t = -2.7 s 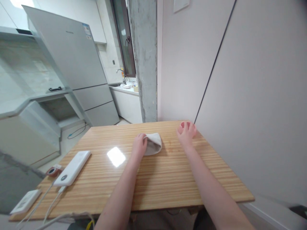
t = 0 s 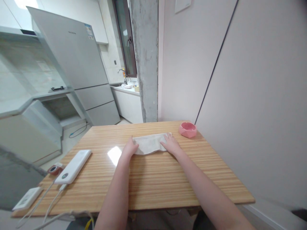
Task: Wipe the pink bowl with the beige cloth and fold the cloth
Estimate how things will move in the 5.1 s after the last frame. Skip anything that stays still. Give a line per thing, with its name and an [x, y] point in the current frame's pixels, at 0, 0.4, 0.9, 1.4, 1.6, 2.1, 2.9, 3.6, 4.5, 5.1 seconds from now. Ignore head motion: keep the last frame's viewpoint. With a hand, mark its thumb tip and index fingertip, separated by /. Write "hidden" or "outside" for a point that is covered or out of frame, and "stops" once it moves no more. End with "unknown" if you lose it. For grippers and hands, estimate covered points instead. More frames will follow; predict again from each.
beige cloth: [151, 144] [152, 143] [154, 144] [154, 143] [157, 142] [154, 144] [155, 147] [154, 147] [158, 141] [198, 155]
right hand: [161, 142]/[163, 136] [158, 143]/[155, 139] [159, 139]/[157, 135] [161, 142]/[160, 134] [161, 137]/[160, 132] [162, 143]/[158, 141] [164, 142]/[165, 141] [162, 141]/[161, 140] [150, 145]/[150, 139] [190, 155]/[186, 147]

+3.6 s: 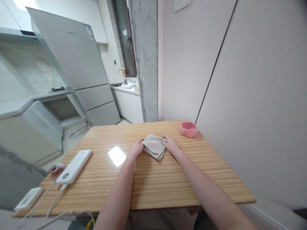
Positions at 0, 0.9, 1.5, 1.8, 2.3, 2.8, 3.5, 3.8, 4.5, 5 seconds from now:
pink bowl: [189, 129] [189, 129] [189, 129] [189, 129] [189, 129] [189, 129] [188, 128] [180, 126] [122, 129] [107, 136]
beige cloth: [154, 146] [159, 141] [199, 154] [211, 155] stops
right hand: [162, 140]/[161, 140] [150, 145]/[150, 139] [191, 155]/[186, 147] [198, 151]/[200, 144] [188, 148]/[198, 145] [149, 140]/[148, 142] [182, 132]/[186, 129] [177, 132]/[177, 131] [164, 136]/[163, 133] [192, 146]/[194, 144]

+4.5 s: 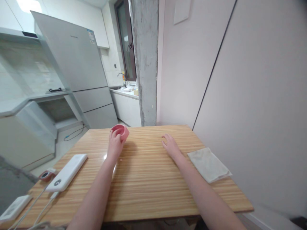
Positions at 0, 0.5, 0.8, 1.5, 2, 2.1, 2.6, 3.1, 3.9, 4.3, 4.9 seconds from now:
pink bowl: [120, 133] [104, 140] [105, 140] [105, 142] [105, 142] [105, 142] [105, 142] [105, 142] [105, 142] [109, 139] [151, 143]
beige cloth: [209, 164] [209, 164] [209, 164] [156, 174] [105, 169] [102, 169] [89, 174] stops
left hand: [124, 139]/[123, 140] [111, 144]/[109, 143] [111, 145]/[109, 143] [145, 162]/[144, 154] [111, 168]/[112, 159] [111, 171]/[112, 162] [136, 150]/[136, 154] [156, 148]/[158, 148] [130, 135]/[129, 134] [116, 142]/[115, 140] [153, 151]/[153, 150]
right hand: [163, 141]/[161, 138] [190, 152]/[192, 150] [196, 159]/[196, 159] [147, 152]/[148, 153] [159, 145]/[157, 146] [158, 145]/[157, 146] [158, 144]/[157, 146] [151, 146]/[149, 144] [153, 143]/[150, 140] [155, 140]/[151, 142] [157, 139]/[155, 137]

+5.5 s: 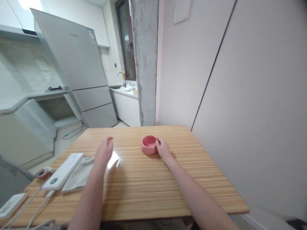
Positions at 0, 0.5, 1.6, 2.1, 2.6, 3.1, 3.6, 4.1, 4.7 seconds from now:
pink bowl: [150, 145] [149, 145] hidden [149, 139] [146, 139] [144, 140] [146, 138] [146, 138] [148, 138]
beige cloth: [82, 174] [101, 172] [151, 140] [154, 140] [151, 142] [150, 145] stops
left hand: [112, 141]/[114, 139] [101, 165]/[96, 153] [146, 142]/[147, 146] [146, 140]/[143, 136] [145, 141]/[141, 132] [142, 140]/[141, 133] [147, 140]/[140, 134] [146, 139]/[139, 136] [145, 139]/[137, 134]
right hand: [156, 140]/[154, 138] [156, 140]/[153, 138] [147, 150]/[146, 144] [148, 149]/[148, 148] [149, 149]/[145, 145] [147, 151]/[143, 149] [148, 150]/[144, 143] [148, 149]/[143, 145] [149, 149]/[145, 148]

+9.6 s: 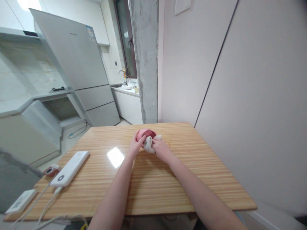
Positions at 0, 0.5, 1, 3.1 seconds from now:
pink bowl: [146, 136] [146, 137] [147, 138] [150, 142]
beige cloth: [150, 144] [150, 144] [169, 129] [156, 141]
left hand: [146, 135]/[140, 131] [146, 135]/[140, 130] [143, 136]/[141, 133] [144, 134]/[149, 135]
right hand: [151, 148]/[146, 146] [152, 147]/[147, 145] [165, 136]/[164, 130] [153, 145]/[153, 144]

